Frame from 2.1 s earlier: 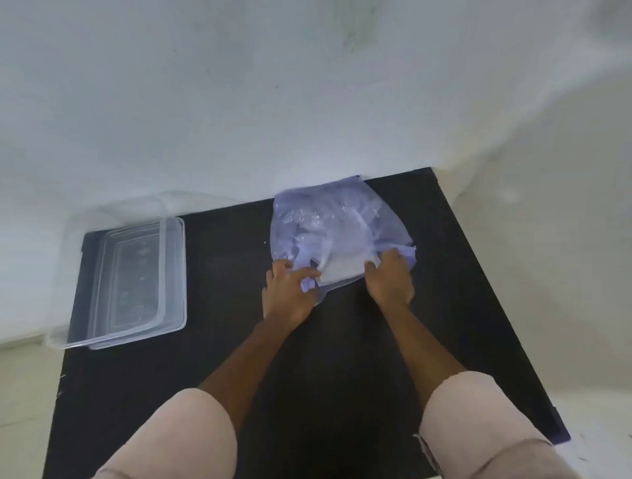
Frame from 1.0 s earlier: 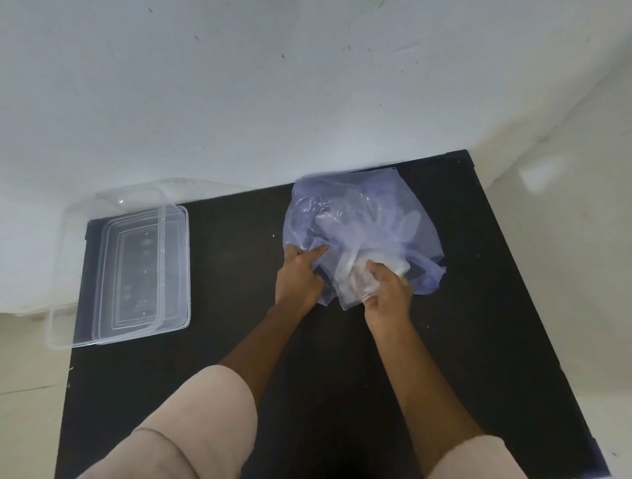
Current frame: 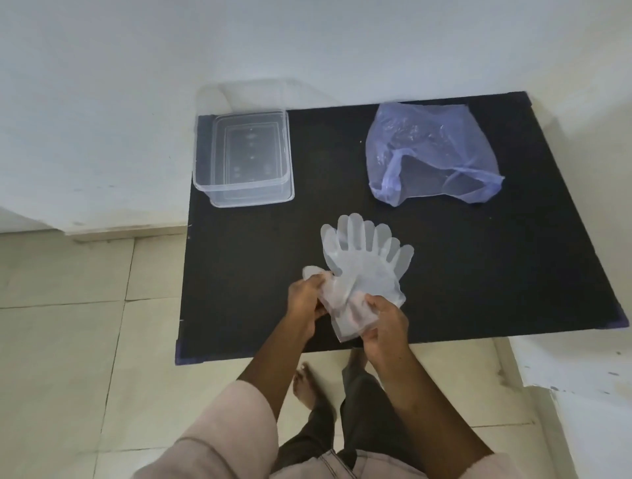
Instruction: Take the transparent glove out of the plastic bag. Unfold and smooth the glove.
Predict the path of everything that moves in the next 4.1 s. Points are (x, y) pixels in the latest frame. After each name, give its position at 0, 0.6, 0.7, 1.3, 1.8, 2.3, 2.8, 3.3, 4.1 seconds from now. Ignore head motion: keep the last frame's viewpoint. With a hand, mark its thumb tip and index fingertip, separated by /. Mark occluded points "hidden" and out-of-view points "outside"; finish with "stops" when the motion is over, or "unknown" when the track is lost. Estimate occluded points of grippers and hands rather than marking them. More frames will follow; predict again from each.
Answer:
transparent plastic glove: (363, 275) (346, 277) (352, 275) (354, 274) (355, 274) (357, 273) (358, 272) (356, 264) (393, 176)
transparent plastic glove: (357, 275) (343, 281) (344, 282) (342, 277) (343, 278) (342, 279) (341, 287) (344, 283) (346, 274)
left hand: (321, 275)/(327, 278) (315, 297)/(309, 297) (320, 305)/(314, 299) (302, 299)/(304, 307) (320, 302)/(313, 308) (309, 298)/(304, 295) (341, 339)/(333, 303) (353, 337)/(348, 294) (352, 322)/(347, 292)
right hand: (363, 296)/(370, 294) (356, 303)/(384, 284) (345, 306)/(361, 285) (333, 307)/(343, 300) (315, 320)/(339, 296) (337, 297)/(347, 295) (348, 285)/(356, 280) (369, 245)/(368, 249) (414, 141)/(412, 152)

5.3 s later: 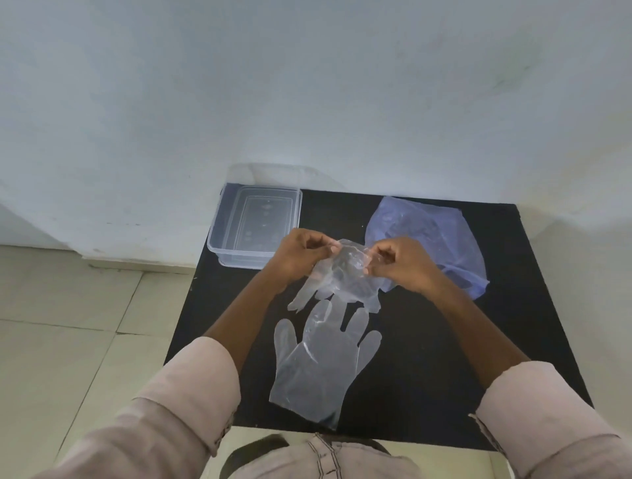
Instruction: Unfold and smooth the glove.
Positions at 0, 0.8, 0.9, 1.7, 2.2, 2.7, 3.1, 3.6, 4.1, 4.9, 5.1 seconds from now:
transparent plastic glove: (342, 277) (312, 247) (308, 240) (295, 201) (270, 182) (225, 301) (215, 340) (218, 340) (216, 336) stops
left hand: (337, 247)/(340, 249) (287, 220)/(295, 217) (282, 227)/(290, 203) (272, 162)/(279, 168) (239, 157)/(247, 161) (188, 328)/(192, 328) (189, 381)/(190, 359) (217, 377)/(212, 358) (220, 381)/(214, 359) (222, 376)/(217, 355) (220, 375)/(216, 352)
right hand: (364, 270)/(368, 267) (343, 223)/(338, 222) (337, 218)/(334, 217) (324, 174)/(318, 176) (302, 168)/(298, 175) (231, 333)/(231, 328) (206, 385)/(220, 363) (216, 280)/(209, 298) (210, 276)/(205, 284) (248, 297)/(239, 310) (250, 288)/(240, 300)

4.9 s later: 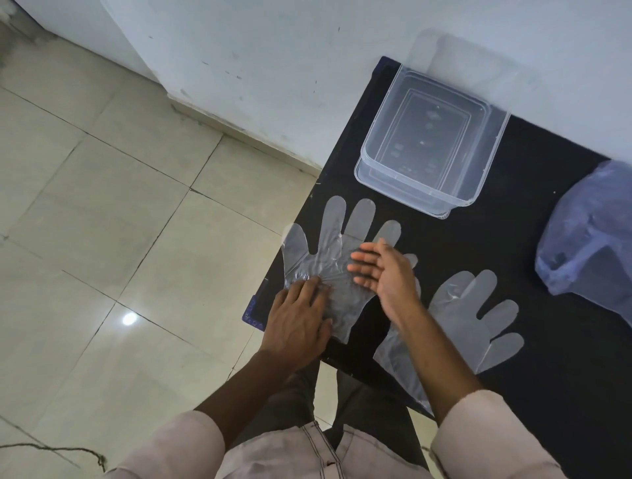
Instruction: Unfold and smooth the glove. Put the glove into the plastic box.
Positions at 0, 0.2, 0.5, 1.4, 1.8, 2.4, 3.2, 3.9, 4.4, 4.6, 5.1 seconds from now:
transparent plastic glove: (341, 269) (341, 270) (338, 274) (336, 273) (334, 273) (350, 270) (359, 268) (372, 263) (389, 254) (412, 242) (465, 193)
left hand: (334, 317)/(327, 286) (332, 315)/(328, 283) (316, 275)/(316, 254) (299, 233)/(294, 232) (297, 232)/(292, 230) (284, 287)/(280, 286) (346, 284)/(355, 263) (346, 248)/(339, 247) (350, 215)/(341, 208) (374, 186)/(367, 168) (459, 105)/(441, 111)
right hand: (386, 238)/(365, 246) (395, 230)/(373, 236) (373, 229)/(352, 237) (330, 259)/(313, 265) (365, 258)/(347, 261) (343, 319)/(351, 340) (358, 309)/(362, 323) (372, 329)/(409, 261) (416, 231)/(412, 231) (452, 194)/(446, 200) (538, 122)/(536, 123)

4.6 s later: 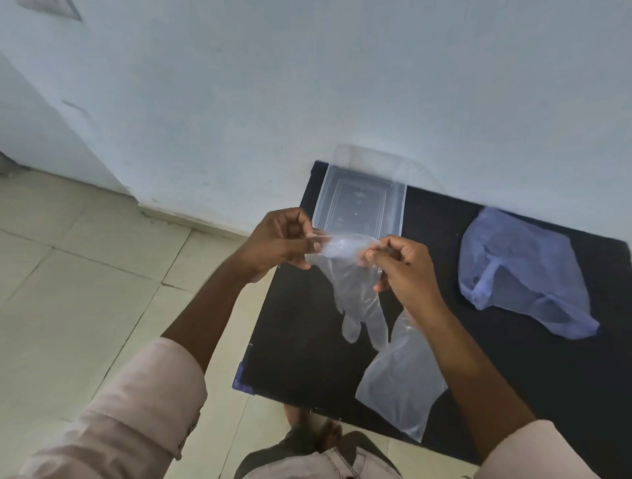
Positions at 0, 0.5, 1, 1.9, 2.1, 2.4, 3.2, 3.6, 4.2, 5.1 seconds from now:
transparent plastic glove: (353, 281) (377, 243) (381, 161) (379, 152) (373, 164) (366, 188) (363, 210) (359, 209) stops
left hand: (320, 249)/(313, 238) (359, 194)/(352, 198) (365, 108)/(367, 111) (357, 172)/(352, 182) (356, 186)/(353, 193) (347, 210)/(347, 210) (344, 227)/(345, 216) (365, 174)/(369, 169) (362, 164)/(367, 164) (354, 164)/(362, 167)
right hand: (369, 245)/(368, 250) (403, 198)/(400, 199) (416, 115)/(411, 113) (381, 182)/(382, 185) (374, 191)/(375, 193) (369, 210)/(366, 205) (368, 228)/(365, 223) (360, 205)/(368, 193) (364, 201)/(368, 187) (366, 193)/(373, 181)

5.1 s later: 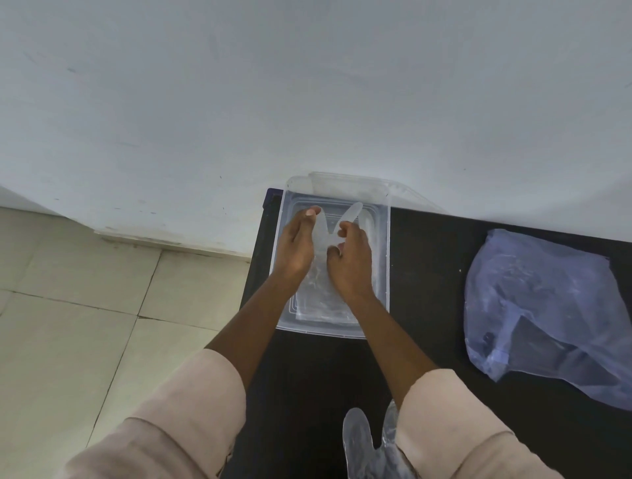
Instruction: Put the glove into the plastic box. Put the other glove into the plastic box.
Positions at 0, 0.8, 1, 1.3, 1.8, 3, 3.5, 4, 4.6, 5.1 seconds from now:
transparent plastic glove: (322, 269) (326, 267) (326, 267) (329, 265) (332, 281) stops
transparent plastic glove: (383, 459) (383, 459) (383, 459) (383, 459) (383, 459) (383, 459) (383, 459) (403, 469) outside outside
left hand: (309, 211)/(323, 209) (324, 221)/(338, 223) (327, 223)/(342, 225) (325, 222)/(340, 225) (340, 222)/(345, 217) outside outside outside outside outside
right hand: (333, 244)/(341, 223) (335, 257)/(352, 228) (340, 253)/(363, 223) (346, 251)/(372, 221) (361, 247)/(368, 227) outside outside outside outside outside

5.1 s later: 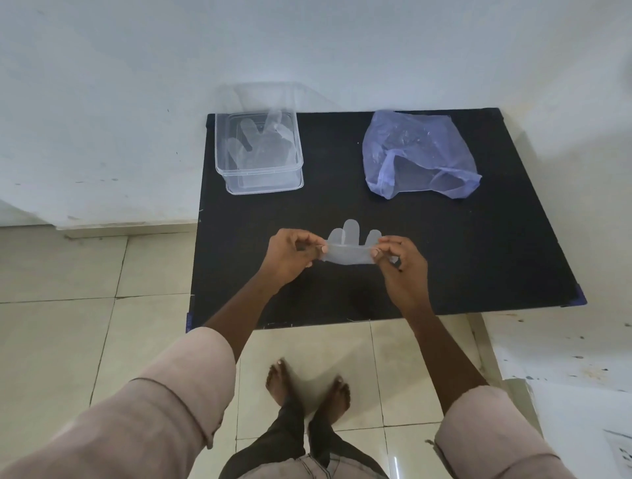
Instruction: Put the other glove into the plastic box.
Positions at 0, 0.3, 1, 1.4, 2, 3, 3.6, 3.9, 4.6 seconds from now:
transparent plastic glove: (351, 249) (357, 232) (332, 185) (282, 130) (249, 48) (248, 44) (260, 112) (264, 133) (268, 149)
left hand: (325, 246)/(325, 244) (326, 217)/(329, 216) (284, 126)/(285, 125) (237, 65)/(240, 65) outside outside (240, 111)/(239, 116) (249, 139)/(248, 141) (256, 161)/(252, 149)
right hand: (375, 250)/(381, 243) (384, 215)/(380, 214) (347, 130)/(341, 132) (299, 66)/(292, 64) outside outside (267, 111)/(267, 118) (273, 140)/(271, 136) (263, 138)/(267, 138)

